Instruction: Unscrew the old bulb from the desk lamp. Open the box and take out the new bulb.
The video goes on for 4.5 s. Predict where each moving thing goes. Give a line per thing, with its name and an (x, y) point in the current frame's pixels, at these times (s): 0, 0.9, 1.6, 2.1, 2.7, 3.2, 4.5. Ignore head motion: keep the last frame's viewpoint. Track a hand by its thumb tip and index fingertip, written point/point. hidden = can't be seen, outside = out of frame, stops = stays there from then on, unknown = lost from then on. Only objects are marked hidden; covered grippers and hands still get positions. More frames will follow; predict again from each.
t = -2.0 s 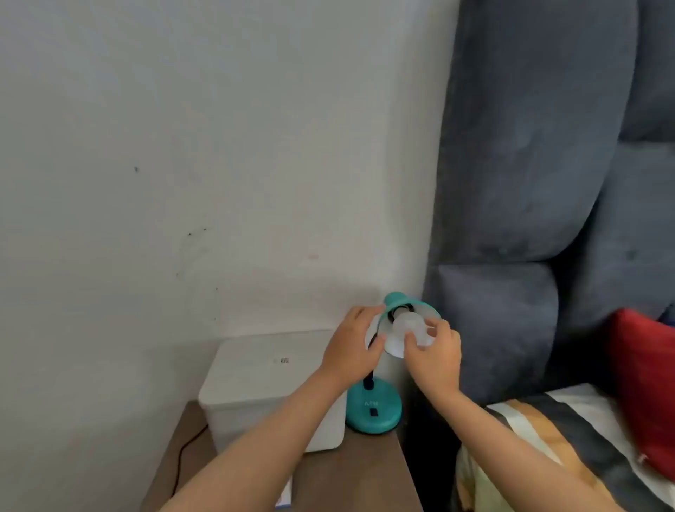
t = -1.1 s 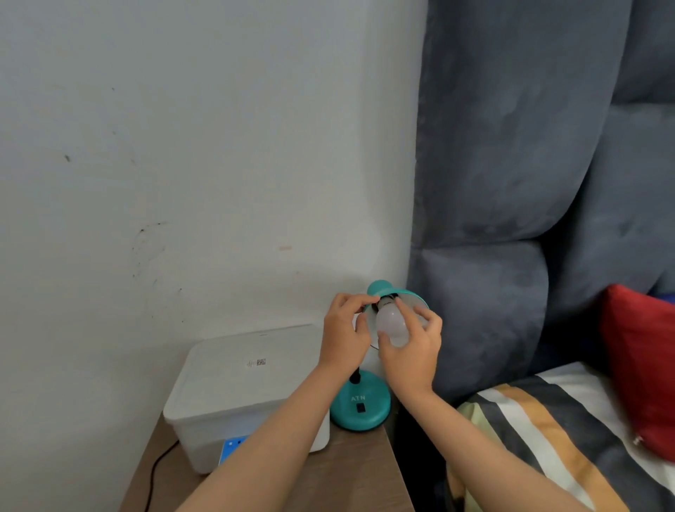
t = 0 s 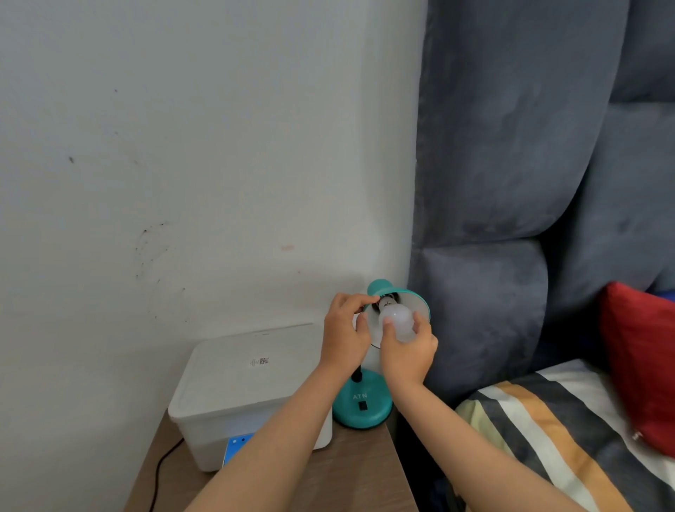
white light bulb: (395, 318) (398, 319) (395, 322) (395, 322) (396, 322) (397, 321) (341, 446)
left hand: (360, 315)/(378, 298) (361, 317)/(378, 299) (360, 318)/(378, 301) (359, 318)/(378, 301) (359, 319)/(378, 301) (359, 319)/(378, 302) (295, 434)/(286, 402)
right hand: (388, 319)/(415, 310) (387, 317)/(415, 312) (381, 335)/(401, 306) (383, 333)/(402, 307) (382, 325)/(410, 311) (386, 324)/(402, 309) (336, 439)/(362, 419)

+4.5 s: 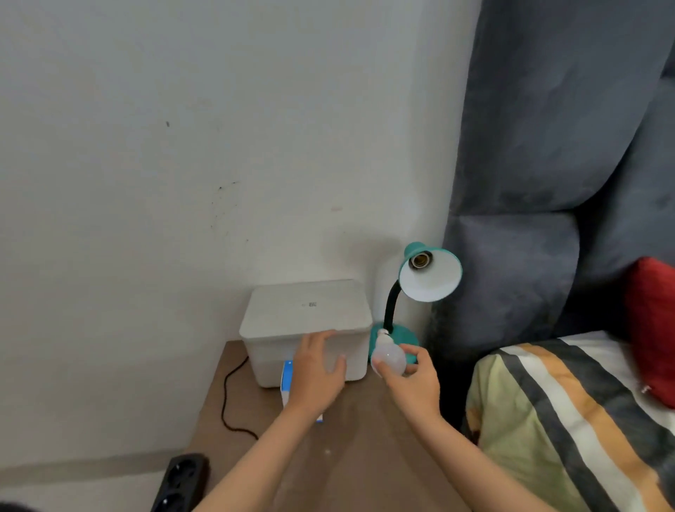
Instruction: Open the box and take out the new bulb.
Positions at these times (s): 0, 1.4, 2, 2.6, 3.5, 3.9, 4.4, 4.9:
white light bulb: (387, 355) hidden hidden (345, 409) stops
white light bulb: hidden hidden hidden hidden (297, 387) (299, 385) (325, 380) (337, 419)
blue and white bulb carton: (290, 386) (305, 390) (304, 390) (299, 396) (299, 412) stops
left hand: (343, 355)/(336, 331) (313, 385)/(292, 367) (308, 390)/(290, 367) (293, 375)/(282, 369) (300, 423)/(285, 364) (299, 420)/(282, 365) (303, 418)/(281, 365) (304, 418)/(288, 377)
right hand: (377, 361)/(399, 349) (323, 384)/(326, 371) (323, 384)/(322, 371) (316, 372)/(314, 363) (288, 402)/(302, 368) (291, 385)/(305, 362) (328, 340)/(317, 356) (308, 397)/(309, 384)

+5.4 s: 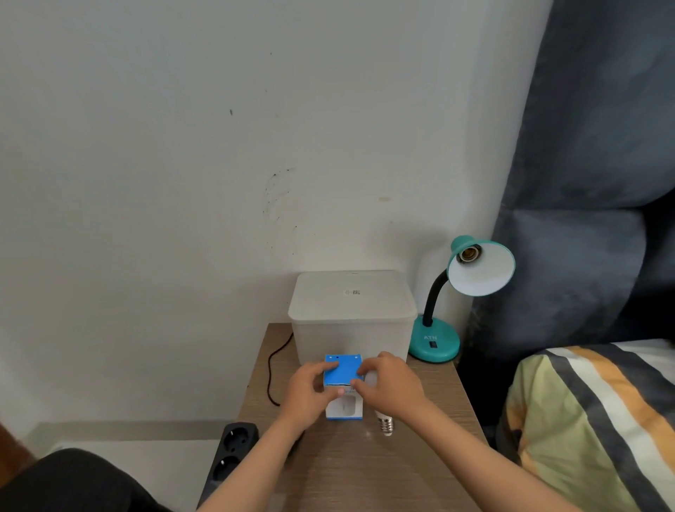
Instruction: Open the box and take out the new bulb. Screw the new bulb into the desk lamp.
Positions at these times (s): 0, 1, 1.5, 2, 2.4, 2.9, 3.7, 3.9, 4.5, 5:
white light bulb: (380, 402) (500, 284) (485, 271) stops
blue and white bulb carton: (343, 386) (344, 360) stops
left hand: (348, 390)/(340, 362) (444, 286)/(440, 259) (462, 256)/(477, 241) (459, 254)/(474, 242) stops
right hand: (351, 377)/(355, 368) (487, 299)/(511, 272) (477, 281)/(494, 257) (464, 271)/(489, 259) (471, 269)/(496, 255) (478, 265)/(497, 262) (470, 269)/(499, 261) (472, 267)/(494, 261) (464, 272)/(496, 261) (468, 274)/(492, 262)

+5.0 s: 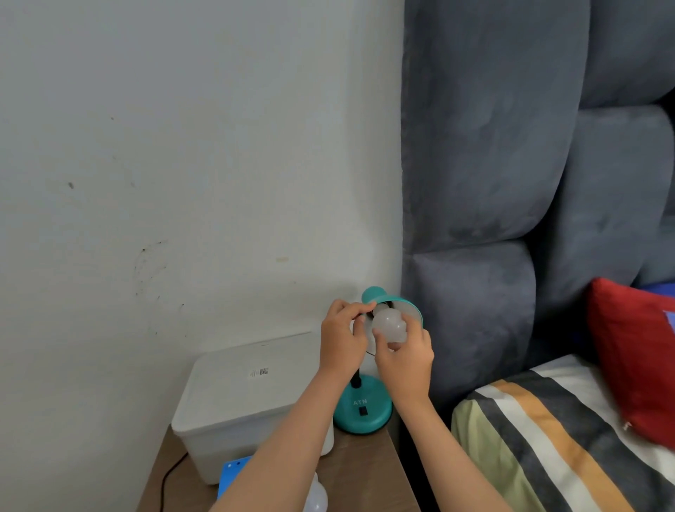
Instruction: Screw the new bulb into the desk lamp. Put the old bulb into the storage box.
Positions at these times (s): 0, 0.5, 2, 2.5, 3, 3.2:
white storage box lid: (257, 377) (257, 377) (257, 377) (258, 377) (257, 372) (252, 361)
left hand: (361, 316)/(374, 304) (361, 316)/(375, 303) (337, 356)/(331, 329) (239, 415)/(189, 391) (222, 414)/(197, 403) (214, 402)/(192, 396)
right hand: (377, 334)/(398, 315) (375, 335)/(398, 311) (372, 358)/(382, 339) (289, 405)/(321, 359) (277, 395)/(304, 366) (273, 379)/(301, 353)

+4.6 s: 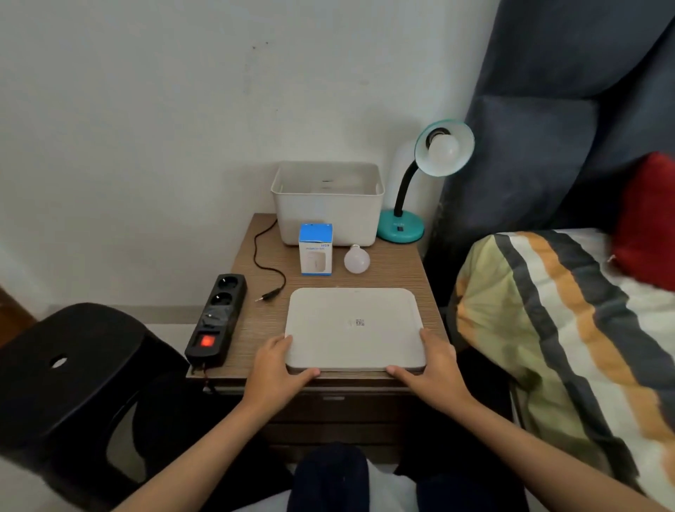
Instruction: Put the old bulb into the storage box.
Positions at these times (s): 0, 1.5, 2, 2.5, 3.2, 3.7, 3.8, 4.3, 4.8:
white light bulb: (356, 259) (362, 166) (340, 172) (342, 165) (342, 172) (342, 172) (342, 172) hidden hidden
white storage box lid: (355, 327) (345, 256) (345, 256) (345, 256) (355, 317) (353, 262) (348, 229) (325, 162) (328, 168)
left hand: (322, 366)/(290, 332) (313, 188)/(274, 183) (312, 189)/(273, 184) (312, 188)/(270, 183) (316, 329)/(293, 318) (314, 289)/(288, 270) (309, 256)/(284, 239) (296, 178)/(280, 174) (300, 179)/(288, 176)
right hand: (386, 366)/(417, 334) (357, 181)/(367, 164) (340, 174)/(349, 165) (348, 168)/(360, 156) (399, 343)/(410, 322) (389, 294)/(402, 272) (386, 260)/(397, 241) (356, 180)/(365, 172) (356, 184)/(367, 176)

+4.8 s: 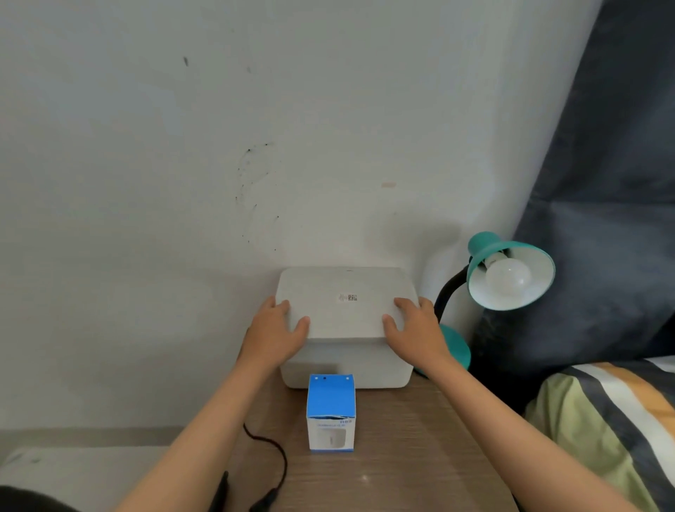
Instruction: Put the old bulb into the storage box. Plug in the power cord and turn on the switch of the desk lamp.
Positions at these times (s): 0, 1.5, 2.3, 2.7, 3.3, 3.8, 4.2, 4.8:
black power plug with cord: (265, 500) (265, 500) (227, 484) (201, 489) (200, 485) (199, 486) (194, 490) (193, 489)
left hand: (308, 314)/(291, 304) outside/(205, 472) outside outside outside outside outside outside
right hand: (385, 316)/(396, 298) (286, 511)/(279, 489) (244, 476)/(244, 466) (198, 488)/(199, 462) (195, 481)/(196, 474) (197, 485)/(201, 475) (188, 499)/(197, 489) outside/(251, 504)

